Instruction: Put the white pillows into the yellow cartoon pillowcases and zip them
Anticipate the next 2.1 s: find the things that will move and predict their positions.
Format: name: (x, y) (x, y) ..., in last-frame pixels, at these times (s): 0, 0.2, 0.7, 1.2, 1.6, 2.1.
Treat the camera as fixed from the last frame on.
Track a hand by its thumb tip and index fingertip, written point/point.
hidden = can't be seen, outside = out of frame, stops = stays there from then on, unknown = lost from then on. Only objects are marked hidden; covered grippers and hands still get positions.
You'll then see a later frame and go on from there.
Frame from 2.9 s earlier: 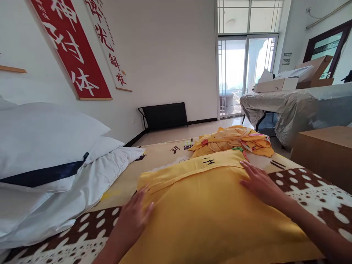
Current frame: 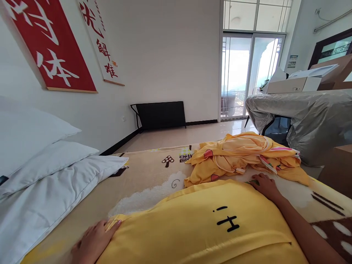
pillow in yellow rabbit pillowcase: (201, 231) (201, 229) (199, 229) (196, 224) (195, 235) (199, 249)
left hand: (118, 219)/(110, 225) (115, 214)/(112, 219) (106, 220)/(105, 225) (188, 249)/(195, 214) (171, 215)/(172, 203) (108, 245)/(114, 227)
right hand: (250, 181)/(251, 179) (249, 181)/(253, 187) (254, 179)/(259, 185) (211, 242)/(199, 204) (209, 211)/(204, 195) (249, 195)/(245, 189)

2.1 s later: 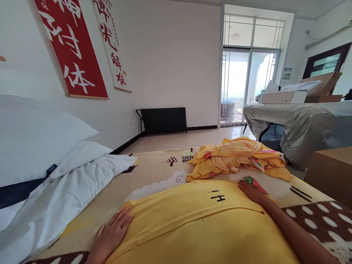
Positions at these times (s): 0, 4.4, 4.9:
pillow in yellow rabbit pillowcase: (198, 227) (201, 230) (207, 248)
left hand: (128, 221)/(130, 210) outside unknown
right hand: (239, 187)/(237, 184) (294, 224)/(281, 224) unknown

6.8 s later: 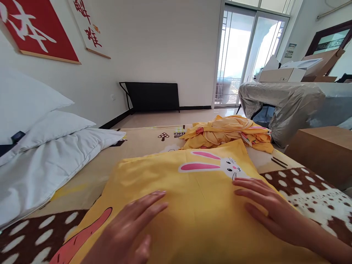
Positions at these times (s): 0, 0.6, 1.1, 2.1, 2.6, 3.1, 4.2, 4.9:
pillow in yellow rabbit pillowcase: (195, 209) (187, 208) (191, 211) (185, 199) (188, 201) (194, 199) (190, 205) (187, 205)
left hand: (157, 230)/(176, 202) (148, 217)/(156, 209) (113, 217)/(123, 204) unknown
right hand: (248, 205)/(237, 196) (237, 198)/(228, 198) (276, 197)/(269, 190) (231, 156)/(229, 153) (237, 152)/(235, 150) (188, 157)/(188, 152) (213, 155)/(212, 159) (235, 156)/(233, 153)

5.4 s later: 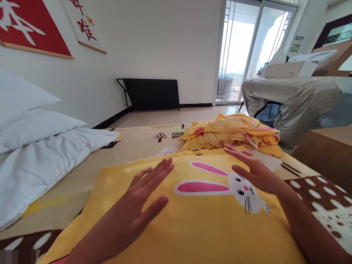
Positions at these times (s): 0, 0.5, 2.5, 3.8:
pillow in yellow rabbit pillowcase: (187, 214) (188, 215) (186, 260) (189, 201)
left hand: (165, 196)/(168, 166) (198, 219)/(197, 183) outside/(157, 221) unknown
right hand: (233, 169)/(226, 151) (205, 224)/(191, 184) (283, 252)/(274, 204) (244, 161)/(244, 172)

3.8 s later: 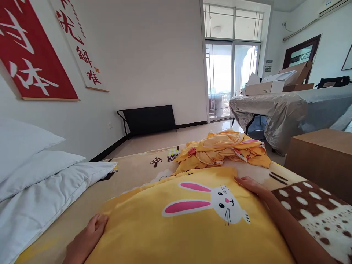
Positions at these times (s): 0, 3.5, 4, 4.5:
pillow in yellow rabbit pillowcase: (184, 227) (312, 169) stops
empty yellow cartoon pillowcase: hidden hidden (214, 150) (207, 152)
right hand: (234, 177)/(237, 188) (281, 146)/(284, 146) (201, 155)/(201, 151) (198, 146)/(200, 142)

